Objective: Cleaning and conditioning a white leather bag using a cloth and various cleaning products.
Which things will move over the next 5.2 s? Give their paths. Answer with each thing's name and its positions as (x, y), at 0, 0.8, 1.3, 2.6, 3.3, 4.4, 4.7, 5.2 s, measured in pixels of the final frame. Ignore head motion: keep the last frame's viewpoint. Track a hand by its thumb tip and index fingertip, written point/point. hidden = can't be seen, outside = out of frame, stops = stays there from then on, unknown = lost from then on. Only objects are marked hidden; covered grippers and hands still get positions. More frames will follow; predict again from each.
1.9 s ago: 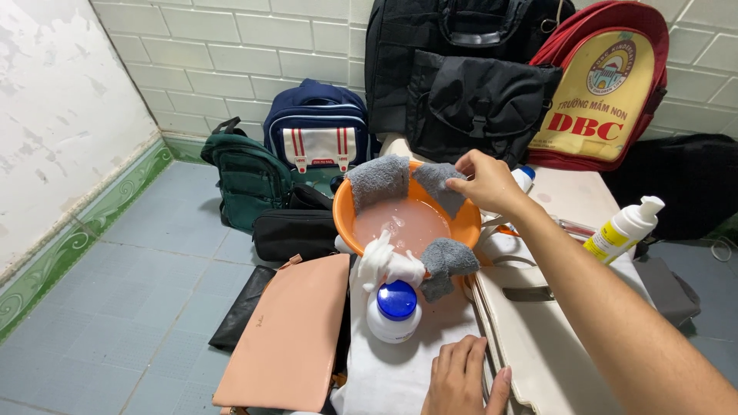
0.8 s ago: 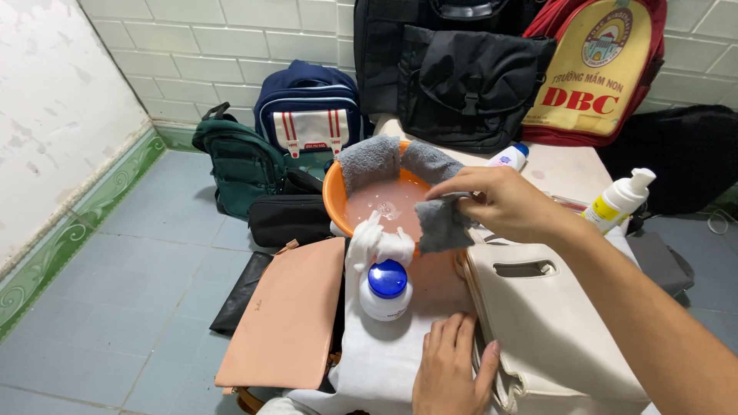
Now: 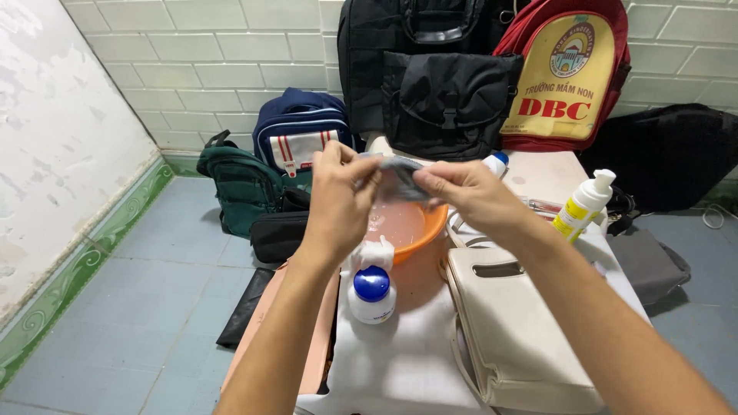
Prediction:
small gray cloth: (399, 179) (373, 191) (370, 172) (375, 174) (389, 182) (416, 256) stops
white cloth: (372, 254) (372, 254) (372, 254) (372, 254) (372, 254) (372, 263) (359, 261) (368, 257)
left hand: (383, 175)/(389, 167) (348, 163)/(379, 182) (372, 185)/(362, 193) (362, 167)/(369, 156) (373, 203)/(377, 185) (358, 267)/(361, 250) (354, 261)/(361, 254) (354, 260)/(356, 229)
right hand: (420, 178)/(404, 180) (389, 170)/(367, 162) (388, 181)/(402, 163) (372, 175)/(379, 194) (403, 179)/(418, 208) (419, 268)/(445, 268) (377, 270)/(380, 261) (382, 293)/(395, 284)

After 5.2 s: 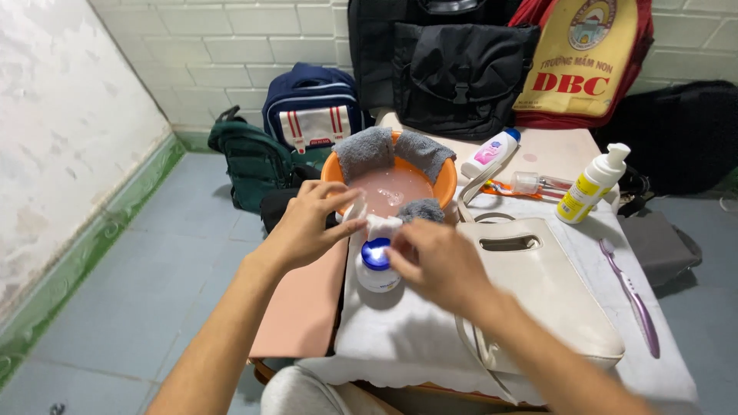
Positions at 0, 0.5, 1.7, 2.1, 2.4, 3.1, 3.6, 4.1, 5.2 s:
white cream jar: (377, 271) (380, 268) (403, 316) (400, 318) (400, 319) (425, 272) (468, 248) (531, 270) (392, 283)
blue jar lid: (376, 254) (383, 253) (404, 298) (401, 300) (400, 301) (426, 253) (470, 228) (551, 251) (455, 277)
left hand: (360, 226)/(362, 196) (344, 257)/(354, 247) (325, 254)/(325, 243) (382, 215)/(386, 193) (381, 224)/(369, 200) (386, 224)/(375, 202) (468, 261)/(436, 206) (561, 303)/(518, 239) (356, 258)/(399, 247)
right hand: (388, 257)/(400, 249) (358, 278)/(404, 253) (384, 327)/(431, 284) (380, 332)/(426, 285) (378, 333)/(424, 286) (401, 287)/(449, 242) (453, 271)/(472, 223) (523, 240)/(549, 259) (462, 302)/(442, 257)

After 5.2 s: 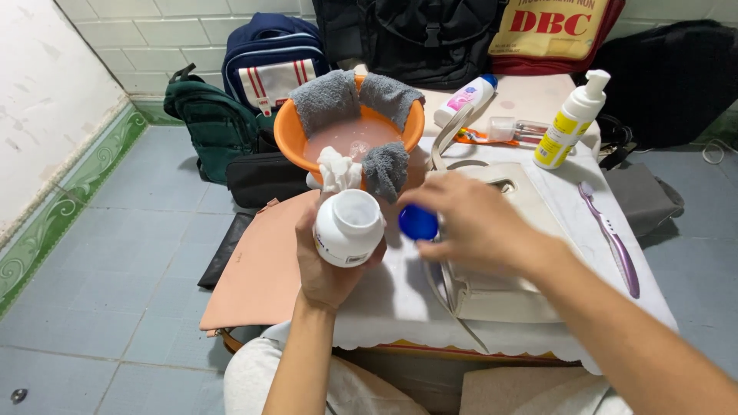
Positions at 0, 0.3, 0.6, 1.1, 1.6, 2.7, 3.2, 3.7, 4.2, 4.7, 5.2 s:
white cream jar: (348, 231) (359, 237) (368, 237) (371, 241) (370, 241) (368, 240) (368, 239) (387, 247) (385, 261) (385, 255) (371, 262)
blue jar lid: (417, 222) (403, 252) (402, 259) stops
left hand: (305, 202)/(356, 192) (319, 205)/(360, 194) (325, 209)/(366, 202) (337, 211)/(373, 199) (335, 211)/(372, 199) (336, 216)/(370, 206) (335, 216)/(370, 206) (364, 230)/(380, 216) (356, 244)/(376, 226) (355, 239)/(375, 224) (340, 244)/(363, 226)
right hand: (425, 249)/(404, 202) (406, 272)/(402, 232) (434, 244)/(418, 231) (409, 272)/(404, 257) (423, 269)/(375, 248) (560, 242)/(512, 222) (591, 258)/(541, 235) (460, 299)/(420, 272) (580, 278)/(548, 263) (576, 256)/(581, 289) (589, 246)/(554, 241)

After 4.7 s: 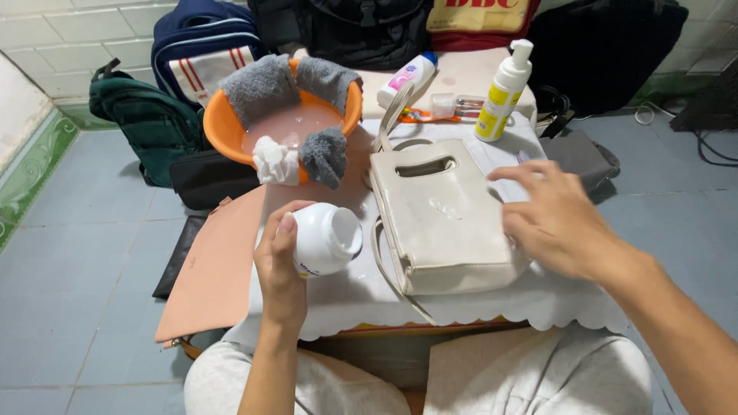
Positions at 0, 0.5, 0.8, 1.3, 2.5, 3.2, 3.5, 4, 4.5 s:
white cream jar: (324, 240) (312, 248) (296, 255) (270, 267) (332, 281) (359, 248) (340, 239) (317, 237) (317, 237)
blue jar lid: (359, 242) (359, 242) (359, 242) (324, 236) hidden (376, 213) (344, 217) (313, 220) (313, 220)
left hand: (288, 226)/(313, 209) (272, 232)/(301, 213) (243, 242)/(287, 216) (214, 255)/(264, 238) (329, 283)/(320, 248) (400, 265)/(362, 223) (366, 251)/(323, 198) (350, 255)/(287, 228) (456, 295)/(435, 257)
right hand: (509, 221)/(517, 252) (518, 211)/(489, 209) (427, 236)/(406, 221) (312, 239)/(305, 202) (355, 236)/(335, 206) (373, 188)/(347, 188) (370, 182)/(352, 149) (544, 275)/(515, 246) (500, 275)/(474, 255)

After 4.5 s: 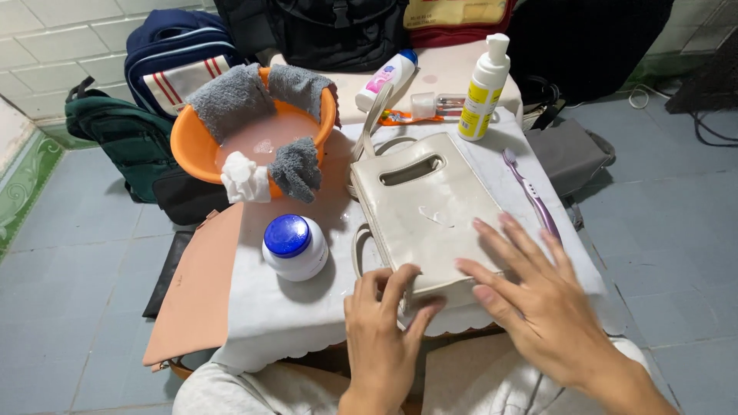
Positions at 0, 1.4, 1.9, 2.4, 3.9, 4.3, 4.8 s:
left hand: (441, 308)/(417, 270) (424, 305)/(413, 282) (422, 306)/(414, 285) (421, 311)/(415, 288) (427, 304)/(413, 289) stops
right hand: (483, 288)/(458, 265) (556, 250)/(534, 255) (479, 201)/(493, 193) (604, 242)/(528, 203) (474, 135)/(452, 129) (531, 191)/(470, 181) (515, 188)/(444, 167)

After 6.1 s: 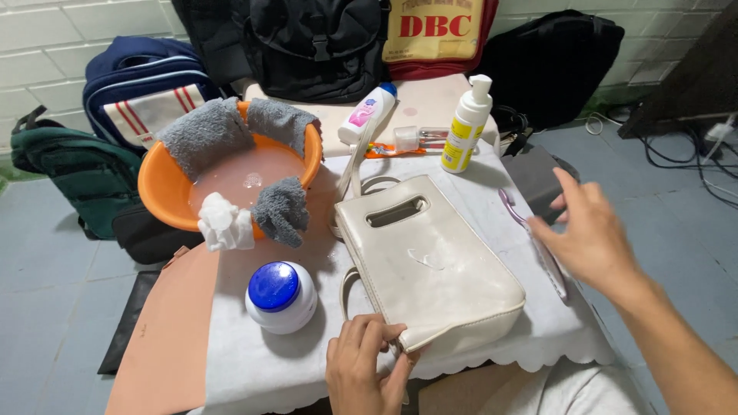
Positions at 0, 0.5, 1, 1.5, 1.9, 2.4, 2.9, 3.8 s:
white leather bag: (426, 259) (415, 268) (415, 271) (414, 268) (416, 268) (417, 269) (414, 268) (414, 262)
purple toothbrush: (534, 243) (496, 209) (501, 219) (505, 228) (508, 234) stops
left hand: (412, 353)/(403, 336) (371, 361)/(370, 337) (373, 360)/(368, 341) (377, 358)/(370, 341) (375, 359)/(369, 338) (373, 362)/(372, 342) (375, 359)/(371, 339) (370, 357)/(346, 304)
right hand: (533, 226)/(552, 172) (473, 219)/(459, 182) (457, 234)/(429, 217) (443, 203)/(422, 187) (495, 282)/(452, 294) (510, 327)/(466, 339) (513, 320)/(467, 304) (390, 354)/(356, 330)

